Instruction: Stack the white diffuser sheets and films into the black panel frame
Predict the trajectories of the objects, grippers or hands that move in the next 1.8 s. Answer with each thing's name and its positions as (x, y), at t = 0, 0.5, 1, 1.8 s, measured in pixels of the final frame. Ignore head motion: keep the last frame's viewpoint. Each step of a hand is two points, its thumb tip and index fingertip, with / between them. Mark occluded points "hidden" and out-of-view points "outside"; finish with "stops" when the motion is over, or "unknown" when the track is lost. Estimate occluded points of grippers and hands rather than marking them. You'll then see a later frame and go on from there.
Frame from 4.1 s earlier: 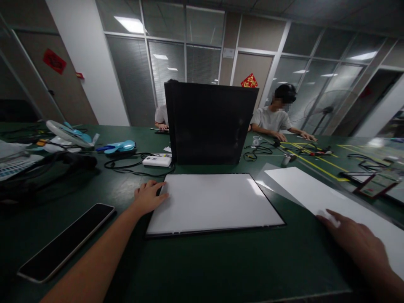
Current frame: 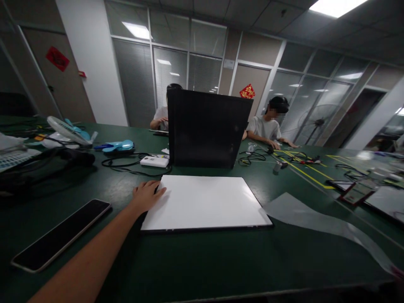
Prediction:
translucent plastic film: (253, 214) (216, 217) (204, 202) (205, 202)
left hand: (163, 191)/(160, 183) (162, 191)/(159, 184) (161, 190)/(158, 183) (160, 193)/(153, 192)

